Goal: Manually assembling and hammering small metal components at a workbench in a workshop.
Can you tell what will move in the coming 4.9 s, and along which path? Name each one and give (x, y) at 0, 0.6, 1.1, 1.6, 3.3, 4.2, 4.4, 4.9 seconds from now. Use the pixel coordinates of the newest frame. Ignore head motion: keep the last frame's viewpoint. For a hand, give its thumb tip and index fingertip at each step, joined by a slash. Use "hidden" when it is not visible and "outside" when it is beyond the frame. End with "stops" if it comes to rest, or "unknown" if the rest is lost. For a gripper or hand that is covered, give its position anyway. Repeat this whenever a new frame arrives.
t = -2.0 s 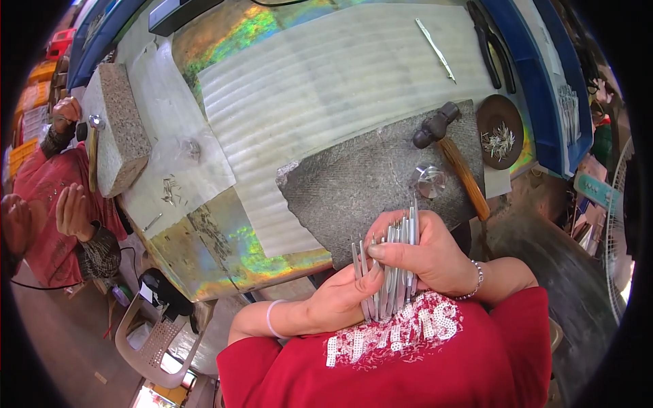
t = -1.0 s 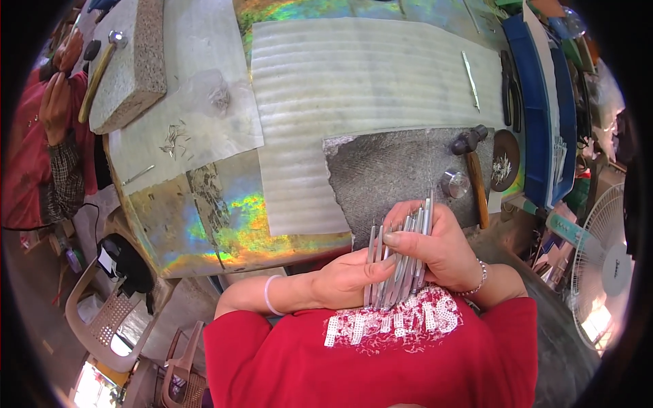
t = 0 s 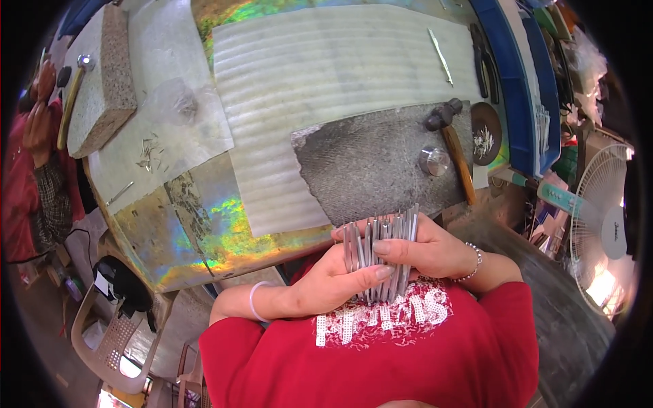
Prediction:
bundle of thin silver metal rods: (381, 255) (384, 260) (381, 249) (380, 249) (386, 251) (384, 258) (383, 262) (380, 271)
left hand: (384, 268)/(403, 255) (380, 266)/(400, 256) (391, 269)/(399, 249) (385, 264)/(399, 253) (382, 269)/(399, 247) (375, 275)/(392, 237) (372, 278)/(389, 236) (368, 286)/(388, 248)
right hand: (378, 248)/(352, 240) (389, 256)/(357, 240) (382, 251)/(363, 242) (381, 240)/(365, 249) (387, 250)/(380, 228) (386, 250)/(375, 241) (388, 250)/(367, 243) (392, 257)/(363, 246)

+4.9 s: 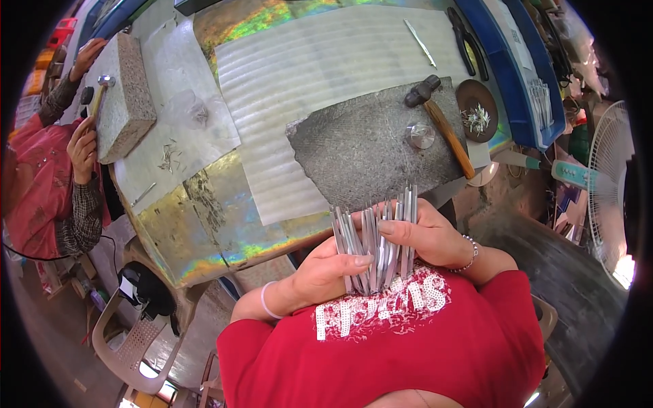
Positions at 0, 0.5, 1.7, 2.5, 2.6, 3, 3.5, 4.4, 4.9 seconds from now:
bundle of thin silver metal rods: (375, 245) (372, 253) (340, 268) (335, 293) (322, 307) (276, 283) (247, 264) (227, 247) (230, 246)
left hand: (363, 259)/(384, 225) (355, 270)/(379, 241) (355, 288)/(365, 267) (343, 245)/(333, 242) (339, 286)/(328, 290) (292, 275)/(291, 274) (255, 266)/(249, 269) (223, 252)/(223, 251) (227, 250)/(224, 247)
right hand: (382, 227)/(357, 221) (378, 239)/(353, 231) (334, 276)/(334, 255) (322, 215)/(297, 238) (314, 220)/(290, 244) (298, 249)/(291, 266) (301, 265)/(301, 267) (304, 277)/(301, 273) (306, 277)/(302, 272)

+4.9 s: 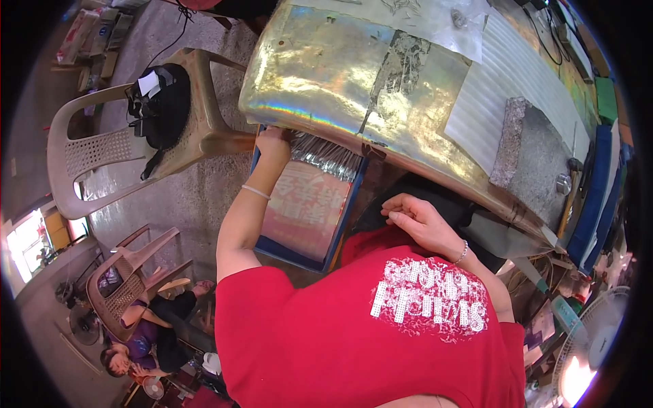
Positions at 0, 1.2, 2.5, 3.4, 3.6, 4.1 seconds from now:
left hand: (283, 136)/(282, 132) (263, 166)/(264, 167) (371, 288)/(377, 279) unknown
right hand: (394, 216)/(386, 209) (387, 212)/(381, 208) (428, 237)/(427, 225) (567, 285)/(570, 278) (585, 276)/(587, 271) (578, 231)/(588, 227)

